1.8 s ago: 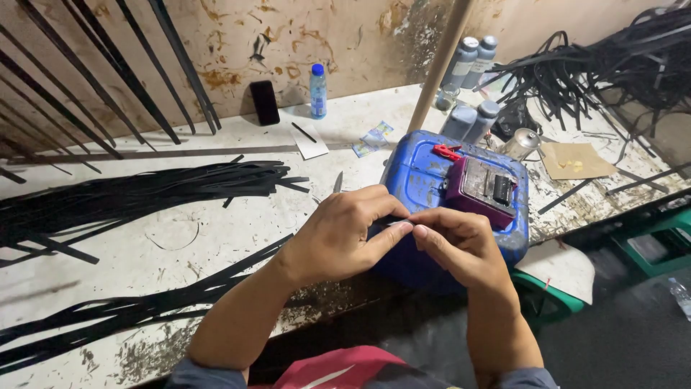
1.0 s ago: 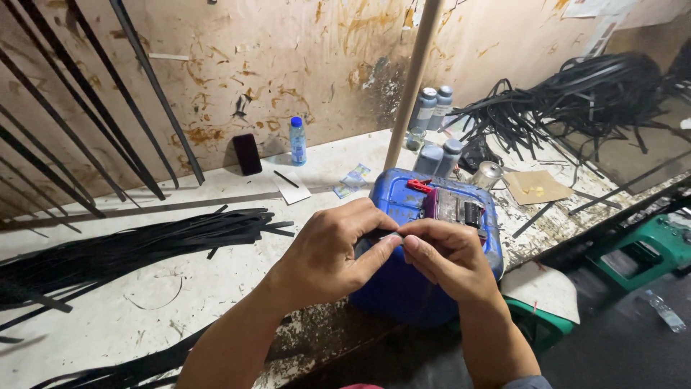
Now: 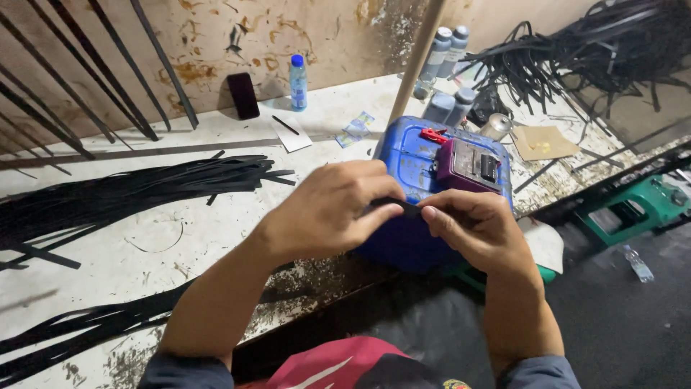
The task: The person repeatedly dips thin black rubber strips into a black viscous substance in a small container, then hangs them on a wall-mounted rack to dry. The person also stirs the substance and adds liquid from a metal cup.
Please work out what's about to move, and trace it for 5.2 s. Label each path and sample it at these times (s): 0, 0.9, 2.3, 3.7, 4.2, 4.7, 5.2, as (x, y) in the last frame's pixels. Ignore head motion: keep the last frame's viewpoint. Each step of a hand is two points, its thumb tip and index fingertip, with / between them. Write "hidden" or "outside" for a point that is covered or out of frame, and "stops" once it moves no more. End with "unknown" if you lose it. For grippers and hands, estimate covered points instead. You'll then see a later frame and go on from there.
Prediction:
black rubber strip: (408, 207) (444, 184) (484, 162) (477, 165) (488, 170) (496, 171) (496, 173)
left hand: (398, 208)/(403, 200) (438, 182)/(439, 173) (468, 155)/(471, 154) (465, 163)/(467, 161) (473, 167)/(475, 168) (476, 167)/(477, 172) (475, 168)/(478, 174)
right hand: (427, 212)/(419, 212) (458, 191)/(454, 189) (499, 167)/(496, 164) (486, 168)/(488, 166) (497, 174)/(500, 173) (510, 175)/(510, 178) (510, 179)/(512, 181)

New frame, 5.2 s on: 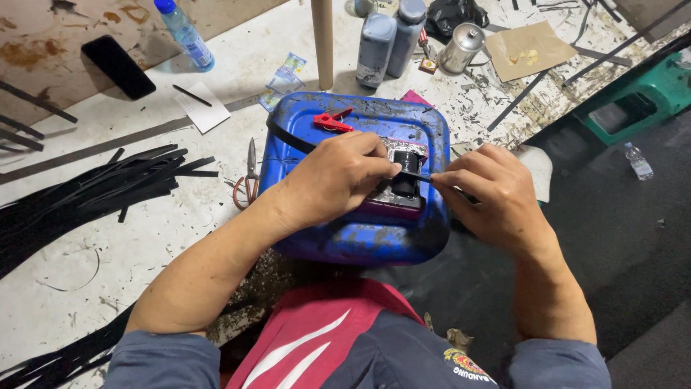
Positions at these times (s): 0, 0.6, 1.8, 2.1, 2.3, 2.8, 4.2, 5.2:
right hand: (435, 180)/(437, 182) (429, 175)/(431, 178) (433, 178)/(433, 181) (419, 175)/(416, 176) (441, 184)/(439, 182) (443, 181)/(443, 182) (435, 182)/(437, 183) (420, 175)/(421, 177)

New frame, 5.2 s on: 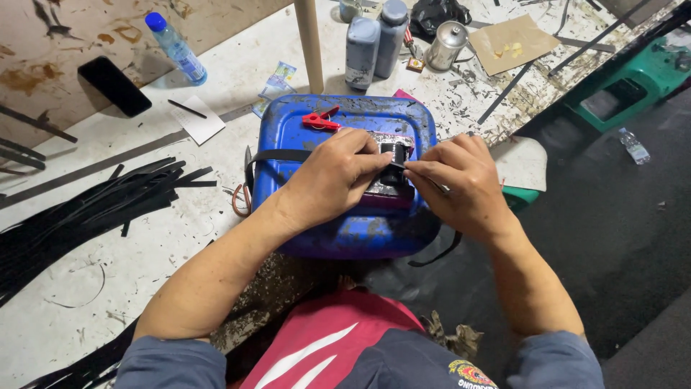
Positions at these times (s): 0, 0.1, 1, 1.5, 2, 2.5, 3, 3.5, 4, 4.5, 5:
right hand: (408, 167)/(409, 169) (406, 169)/(409, 170) (405, 167)/(409, 170) (413, 170)/(415, 176) (427, 175)/(434, 179) (430, 179)/(434, 181) (425, 176)/(425, 178) (408, 171)/(409, 172) (405, 170)/(405, 172) (410, 172)/(410, 174) (423, 173)/(425, 176)

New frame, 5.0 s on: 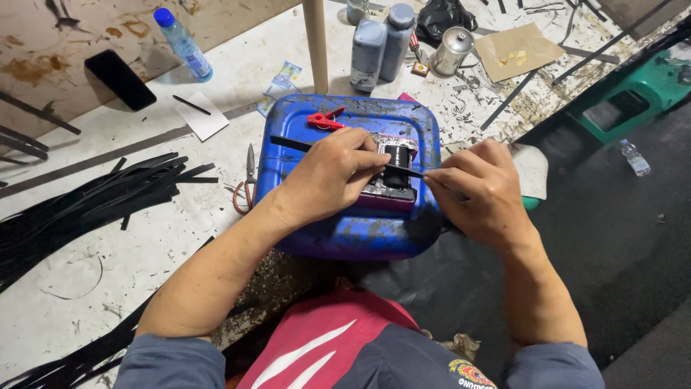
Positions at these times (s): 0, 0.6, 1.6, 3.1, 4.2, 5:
black rubber strip: (406, 170) (399, 170) (405, 171) (442, 212) (264, 375) outside
left hand: (382, 166)/(386, 167) (382, 167)/(390, 168) (379, 168)/(394, 168) (421, 206)/(407, 207) (234, 380)/(246, 388) outside
right hand: (426, 175)/(428, 178) (411, 174)/(412, 172) (418, 171)/(418, 177) (465, 221)/(463, 229) outside/(297, 384) outside

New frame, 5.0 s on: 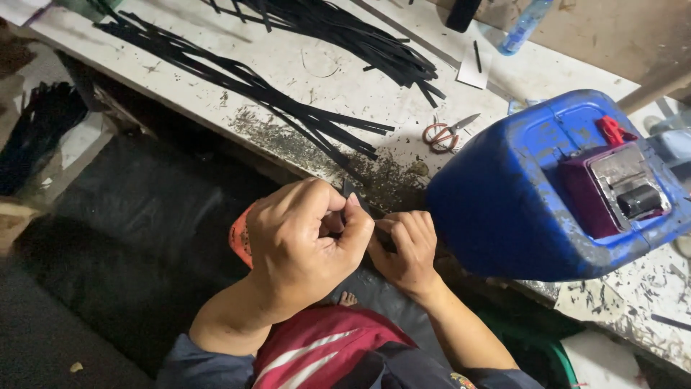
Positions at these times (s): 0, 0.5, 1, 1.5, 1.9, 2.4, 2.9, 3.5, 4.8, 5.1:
black rubber strip: (365, 207) (316, 215) (251, 198) (237, 163) (253, 168) (235, 160) (199, 97) outside hidden outside
left hand: (347, 194)/(334, 222) (258, 219)/(237, 269) (4, 232)/(39, 291) outside (48, 305)/(62, 324) (59, 288)/(73, 315) (47, 188)/(56, 211) outside unknown
right hand: (372, 227)/(380, 228) (348, 228)/(356, 231) (330, 211)/(337, 213) (326, 181)/(332, 184) (329, 168)/(333, 171) (317, 134)/(323, 138) (280, 60)/(290, 71) outside outside outside

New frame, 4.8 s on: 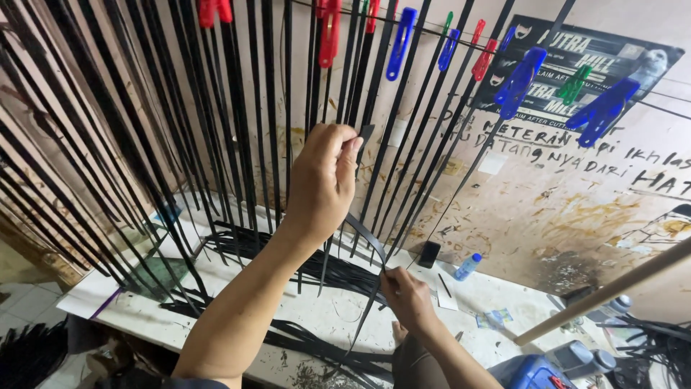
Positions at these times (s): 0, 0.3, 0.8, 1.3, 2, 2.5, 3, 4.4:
black rubber strip: (373, 240) (384, 227) (397, 189) (393, 181) (392, 176) (391, 167) (388, 176) (395, 127)
blue clothespin: (448, 50) (448, 50) (448, 50) (451, 35) (440, 37) (432, 40) (428, 37) (423, 32)
left hand: (354, 144)/(356, 142) (396, 120)/(399, 125) (417, 106)/(416, 111) (418, 91)/(418, 95) (412, 74)/(418, 75) (410, 69)/(418, 70) (407, 67)/(411, 53) (394, 166)/(399, 136)
right hand: (384, 278)/(387, 282) (382, 281)/(390, 279) (444, 87)/(463, 73) (456, 14)/(452, 13) (435, 18)/(443, 18) (422, 24)/(434, 20) (422, 20)/(426, 9) (434, 145)/(437, 144)

